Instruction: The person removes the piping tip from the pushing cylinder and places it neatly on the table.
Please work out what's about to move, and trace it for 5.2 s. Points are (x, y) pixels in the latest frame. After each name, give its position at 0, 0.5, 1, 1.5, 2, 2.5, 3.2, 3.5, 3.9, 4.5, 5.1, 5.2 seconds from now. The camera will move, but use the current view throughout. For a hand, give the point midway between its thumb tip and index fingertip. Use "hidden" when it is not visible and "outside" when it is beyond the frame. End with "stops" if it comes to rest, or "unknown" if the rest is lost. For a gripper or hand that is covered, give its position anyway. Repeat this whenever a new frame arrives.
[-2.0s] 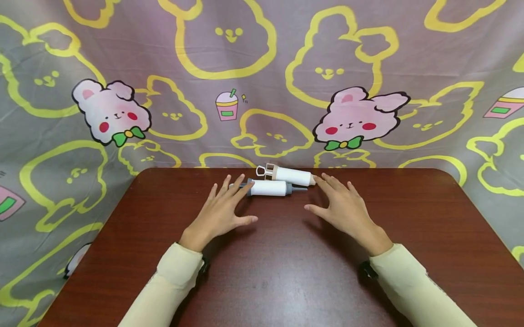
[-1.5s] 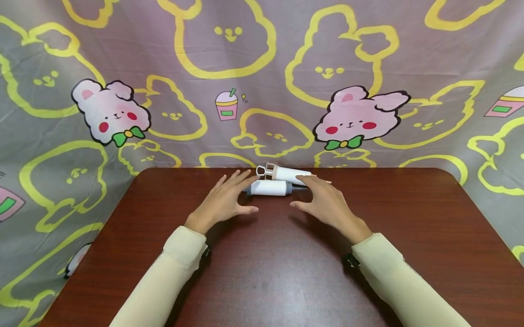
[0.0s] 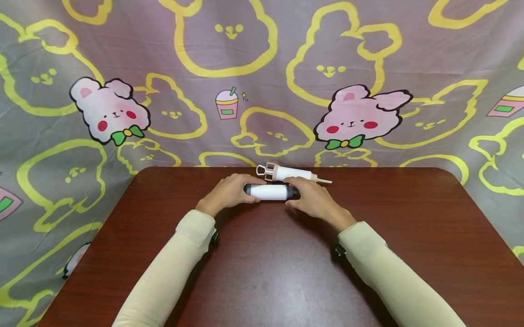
white syringe cylinder with grey collar: (267, 192) (267, 194) (268, 193) (268, 196) (272, 197) (272, 197) (272, 199) (272, 198) (272, 198) stops
grey piping tip with screw ring: (292, 192) (292, 194) (293, 193) (296, 194) (301, 195) (302, 197) (304, 199) stops
left hand: (263, 193) (264, 195) (264, 194) (264, 196) (266, 198) (266, 199) (265, 200) stops
right hand: (284, 192) (284, 193) (285, 193) (288, 196) (293, 198) (296, 199) (297, 201) (299, 201) (298, 202) (299, 205) stops

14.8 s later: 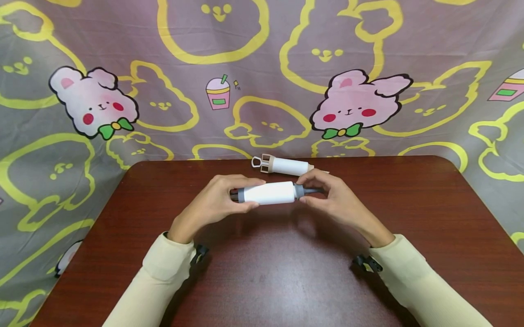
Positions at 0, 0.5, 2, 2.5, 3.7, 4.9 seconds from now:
white syringe cylinder with grey collar: (268, 193) (268, 191) (266, 191) (264, 191) (245, 193) (226, 188)
left hand: (261, 195) (261, 195) (261, 196) (260, 195) (243, 194) (222, 190)

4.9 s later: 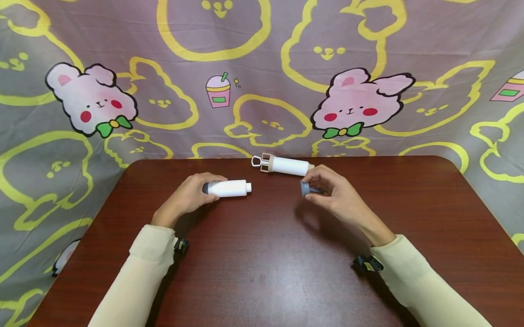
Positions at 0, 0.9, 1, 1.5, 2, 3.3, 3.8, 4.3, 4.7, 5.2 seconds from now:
left hand: (221, 190) (220, 189) (220, 189) (221, 188) (221, 188) (258, 185) (282, 188) (296, 189) (299, 190) (300, 189)

